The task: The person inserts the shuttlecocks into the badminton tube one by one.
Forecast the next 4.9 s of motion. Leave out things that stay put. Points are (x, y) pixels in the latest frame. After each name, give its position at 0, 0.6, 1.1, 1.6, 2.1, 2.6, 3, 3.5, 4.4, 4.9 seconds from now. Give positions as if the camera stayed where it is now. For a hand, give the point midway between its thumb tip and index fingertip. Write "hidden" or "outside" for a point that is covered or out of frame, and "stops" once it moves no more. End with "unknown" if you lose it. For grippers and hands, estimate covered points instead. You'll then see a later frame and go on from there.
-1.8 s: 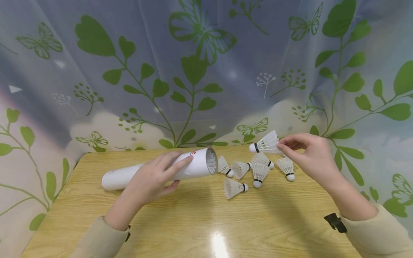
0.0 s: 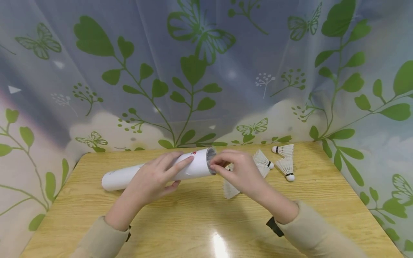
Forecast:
white feather shuttlecock: (286, 168) (286, 168) (286, 168) (286, 168) (286, 168) (286, 168) (286, 168) (286, 169) (282, 156) (259, 145)
right hand: (210, 165) (209, 166) (223, 157) (255, 147) (280, 148) (287, 152) (286, 155) (285, 158) (286, 151) (267, 144)

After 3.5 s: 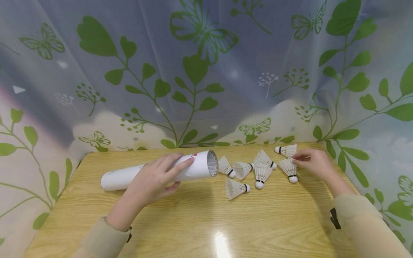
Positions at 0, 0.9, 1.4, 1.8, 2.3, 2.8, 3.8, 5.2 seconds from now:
white feather shuttlecock: (289, 170) (286, 156) (263, 146) (244, 149) (222, 157) (218, 160) (214, 163) hidden
right hand: (288, 158) (289, 151) (270, 144) (253, 148) (230, 156) (218, 165) (211, 169) (283, 139)

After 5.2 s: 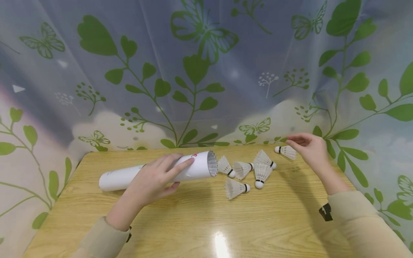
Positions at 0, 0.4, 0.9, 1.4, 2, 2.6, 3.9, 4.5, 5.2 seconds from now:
white feather shuttlecock: (286, 152) (286, 152) (286, 152) (286, 151) (289, 151) (285, 143) (229, 149) (212, 156) (209, 159)
right hand: (283, 139) (291, 144) (292, 151) (290, 153) (294, 149) (291, 140) (239, 147) (218, 158) (210, 164)

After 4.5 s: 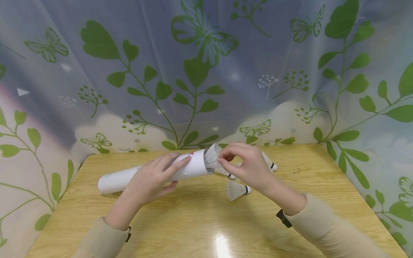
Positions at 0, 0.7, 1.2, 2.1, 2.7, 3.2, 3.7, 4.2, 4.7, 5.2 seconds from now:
white feather shuttlecock: (262, 175) (262, 175) (262, 175) (262, 175) (262, 175) (262, 175) (262, 176) (262, 176) (260, 167) (248, 156)
right hand: (218, 159) (210, 165) (208, 166) (231, 146) (261, 149) (267, 161) (267, 168) (267, 169) (266, 163) (256, 153)

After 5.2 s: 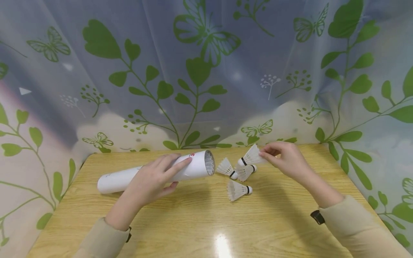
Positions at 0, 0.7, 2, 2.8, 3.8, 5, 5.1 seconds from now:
white feather shuttlecock: (250, 157) (227, 154) (211, 160) (210, 158) hidden hidden hidden
right hand: (258, 153) (236, 152) (211, 165) (208, 166) (238, 152) (244, 168) (245, 168)

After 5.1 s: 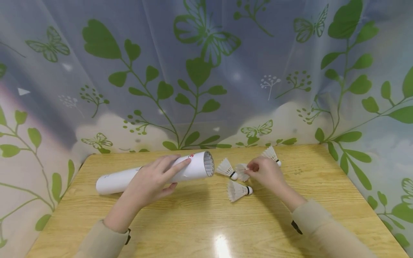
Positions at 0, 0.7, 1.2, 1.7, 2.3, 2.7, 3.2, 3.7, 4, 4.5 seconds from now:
white feather shuttlecock: (243, 172) (252, 168) (250, 157) (237, 154) (227, 155) (219, 162) (213, 166) stops
right hand: (245, 168) (254, 158) (254, 148) (244, 145) (234, 145) (226, 150) (219, 157) (214, 159) stops

